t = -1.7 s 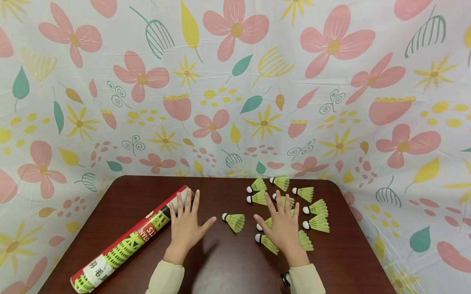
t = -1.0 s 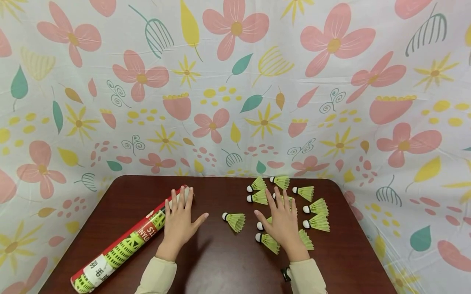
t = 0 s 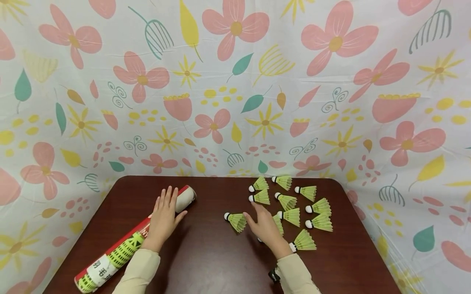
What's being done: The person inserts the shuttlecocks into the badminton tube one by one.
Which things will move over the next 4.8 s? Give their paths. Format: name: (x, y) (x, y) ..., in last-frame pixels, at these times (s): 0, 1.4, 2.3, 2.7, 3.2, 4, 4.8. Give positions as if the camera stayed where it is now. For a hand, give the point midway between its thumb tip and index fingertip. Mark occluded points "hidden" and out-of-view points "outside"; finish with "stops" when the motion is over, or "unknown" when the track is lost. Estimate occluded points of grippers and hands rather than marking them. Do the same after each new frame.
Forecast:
red badminton tube: (135, 239) (136, 239) (135, 238) (139, 235) (142, 234) (153, 236) (158, 238)
yellow shuttlecock: (235, 220) (234, 218) (239, 215) (241, 210) (243, 203) (239, 199) (231, 200)
left hand: (189, 200) (181, 209) (181, 209) (185, 208) (189, 209) (198, 215) (205, 219)
right hand: (255, 207) (245, 225) (253, 219) (255, 214) (258, 207) (255, 202) (246, 203)

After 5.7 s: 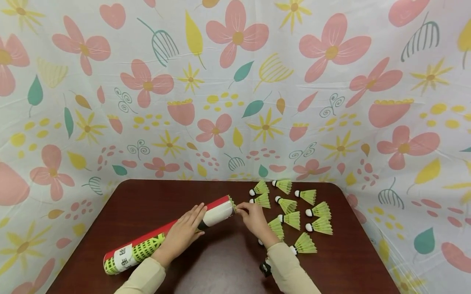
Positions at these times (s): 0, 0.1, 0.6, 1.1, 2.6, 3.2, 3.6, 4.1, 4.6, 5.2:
right hand: (243, 210) (243, 210) (242, 212) (243, 214) (286, 203) (305, 209) (306, 216) (305, 217) (305, 217) (302, 219)

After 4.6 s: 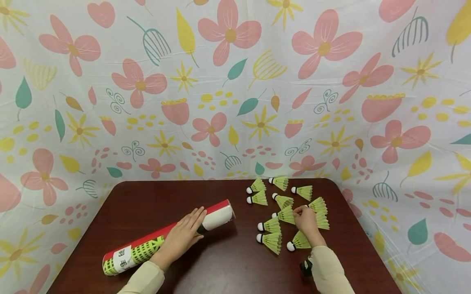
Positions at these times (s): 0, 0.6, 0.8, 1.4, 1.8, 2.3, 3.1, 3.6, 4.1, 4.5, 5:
yellow shuttlecock: (285, 215) (284, 214) (283, 212) (275, 205) (267, 203) (254, 205) (243, 208) (241, 211) (241, 213) hidden hidden
right hand: (301, 214) (299, 215) (298, 214) (291, 207) (284, 205) (271, 207) (256, 210) (253, 214) (249, 216) (249, 217) (260, 213)

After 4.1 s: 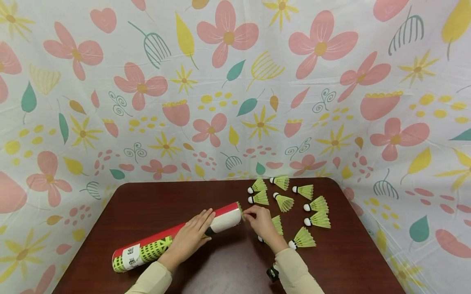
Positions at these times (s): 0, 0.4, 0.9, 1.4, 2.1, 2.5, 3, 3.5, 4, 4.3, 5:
yellow shuttlecock: (276, 224) (276, 224) (276, 224) (276, 224) (270, 221) (266, 217) (260, 212) (253, 210) (247, 209) (245, 211) hidden
right hand: (250, 215) (250, 216) (261, 212) (287, 215) (286, 223) (283, 220) (277, 214) (269, 213) (261, 214) (257, 214) (253, 216)

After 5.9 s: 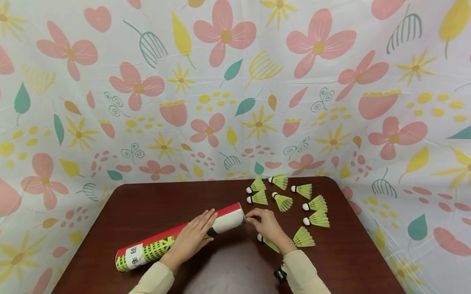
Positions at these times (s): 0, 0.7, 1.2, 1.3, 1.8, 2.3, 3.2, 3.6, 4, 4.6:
yellow shuttlecock: (302, 239) (302, 239) (302, 239) (302, 239) (300, 240) (299, 235) (297, 232) (293, 222) (283, 211) (267, 206)
right hand: (253, 218) (283, 215) (307, 223) (311, 224) (318, 233) (316, 230) (315, 228) (314, 221) (306, 212) (288, 208)

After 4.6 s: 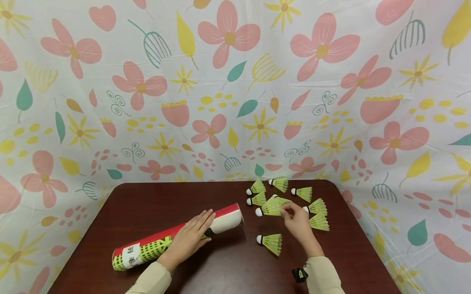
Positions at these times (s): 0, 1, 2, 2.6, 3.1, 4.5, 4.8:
yellow shuttlecock: (270, 208) (246, 208) hidden hidden hidden hidden hidden
yellow shuttlecock: (270, 242) (270, 242) (270, 242) (270, 242) (270, 242) (267, 231) (265, 224)
right hand: (288, 210) (261, 213) (251, 216) (264, 215) (285, 218) (283, 232) (282, 227)

